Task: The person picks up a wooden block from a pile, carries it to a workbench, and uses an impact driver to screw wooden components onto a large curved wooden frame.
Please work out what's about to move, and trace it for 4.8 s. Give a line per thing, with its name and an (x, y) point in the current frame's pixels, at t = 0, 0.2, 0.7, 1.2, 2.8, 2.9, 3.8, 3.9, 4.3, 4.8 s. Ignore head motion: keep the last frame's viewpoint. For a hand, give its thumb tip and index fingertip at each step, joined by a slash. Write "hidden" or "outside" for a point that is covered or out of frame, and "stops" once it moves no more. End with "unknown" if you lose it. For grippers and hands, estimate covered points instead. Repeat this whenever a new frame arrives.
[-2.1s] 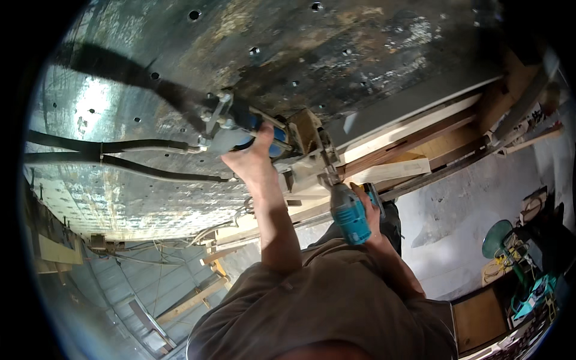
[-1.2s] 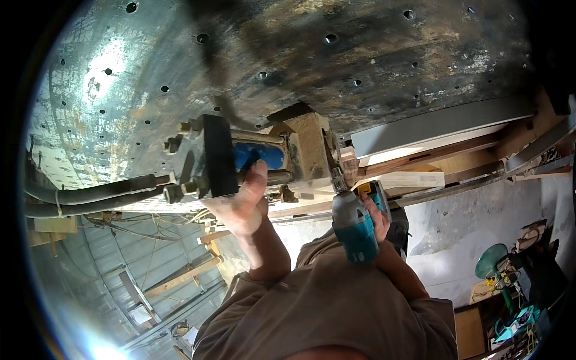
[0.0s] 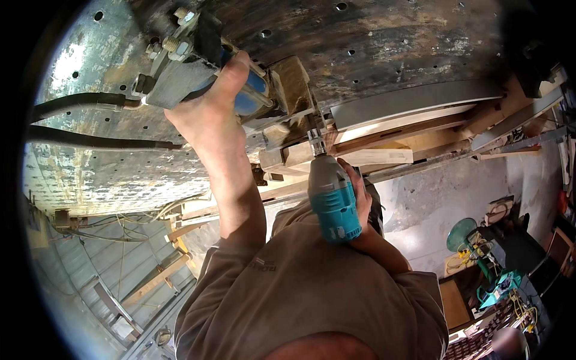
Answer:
teal cordless impact driver: (333, 200) (334, 202) (339, 201) (377, 192) (405, 156) (405, 154) (379, 249) (380, 253) (386, 253) (392, 219)
blue hydraulic clamp cylinder: (229, 79) (231, 77) (244, 112) (307, 68) (303, 31) (302, 31) (305, 88) stops
left hand: (243, 55)/(208, 36) (247, 52)/(210, 34) (263, 108)/(248, 99) (342, 82)/(293, 39) (352, 11)/outside (349, 12)/outside (290, 197)/(301, 186) (288, 204)/(301, 197) (304, 201)/(304, 201) (203, 139)/(214, 115)
right hand: (353, 179)/(336, 163) (355, 180)/(338, 163) (349, 185)/(342, 164) (368, 176)/(388, 156) (387, 164)/(392, 152) (387, 162)/(392, 151) (382, 244)/(368, 214) (376, 248)/(366, 219) (384, 230)/(376, 216) (369, 222)/(376, 208)

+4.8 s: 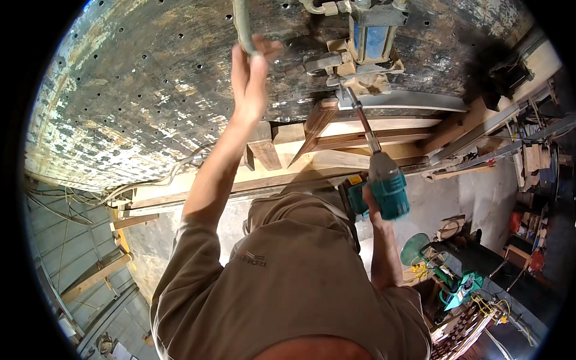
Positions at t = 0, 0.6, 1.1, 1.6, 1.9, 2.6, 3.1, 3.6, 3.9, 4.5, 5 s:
teal cordless impact driver: (387, 186) (379, 134) (377, 128) (372, 139) (416, 142) (434, 124) (442, 124) (405, 198) (380, 268) (373, 305) (383, 353)
blue hydraulic clamp cylinder: (373, 40) (387, 17) (382, 16) (389, 19) (395, 20) (399, 20) (399, 21) (401, 33) stops
dark rubber hydraulic hose: (243, 29) hidden hidden outside outside outside outside outside (322, 64) (322, 64) hidden
left hand: (260, 51)/(266, 45) outside outside outside outside outside/(244, 4) outside/(235, 6) outside (241, 132)/(244, 133) (247, 270)/(247, 273) (320, 268)/(322, 263)
right hand: (364, 191)/(372, 176) (358, 138)/(362, 135) (356, 134)/(362, 130) (356, 142)/(380, 113) (381, 144)/(408, 121) (385, 127)/(401, 97) (382, 128)/(397, 98) (383, 197)/(399, 170) (374, 267)/(383, 255) (365, 297)/(372, 287) (369, 348)/(384, 345)

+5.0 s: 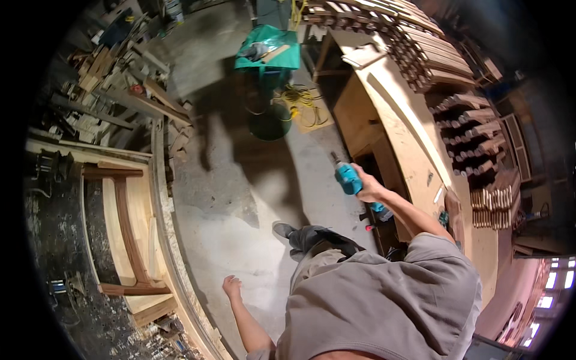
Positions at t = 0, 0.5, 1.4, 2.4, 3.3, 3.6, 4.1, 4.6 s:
teal cordless impact driver: (348, 178) (406, 164) hidden (409, 130) stops
left hand: (237, 279)/(234, 275) (280, 311)/(281, 310) (317, 288)/(315, 290) (331, 291)/(326, 289) (248, 277)/(244, 275) (244, 235)/(249, 237) (178, 175)/(180, 175) (164, 100)/(164, 102)
right hand: (359, 192)/(353, 163) (409, 166)/(406, 145) (362, 133)/(356, 112) (351, 153)/(343, 145) (310, 182)/(305, 178) (271, 165)/(265, 162) (238, 153)/(241, 154) (199, 79)/(200, 80)

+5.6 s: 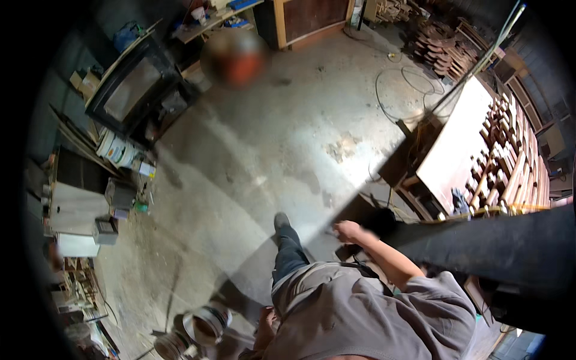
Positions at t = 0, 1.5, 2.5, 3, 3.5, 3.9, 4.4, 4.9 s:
left hand: (273, 307)/(274, 307) (322, 61)/(320, 63) (359, 39)/(357, 40) (369, 25)/(370, 23) (388, 26)/(390, 26) (395, 28)/(398, 30) (419, 32)/(420, 34) (413, 20)/(413, 21)
right hand: (340, 237)/(338, 231) (401, 103)/(401, 105) (412, 44)/(411, 45) (413, 40)/(412, 40) (406, 24)/(405, 25) (405, 12)/(404, 12) (404, 8)/(404, 4) (405, 8)/(404, 3)

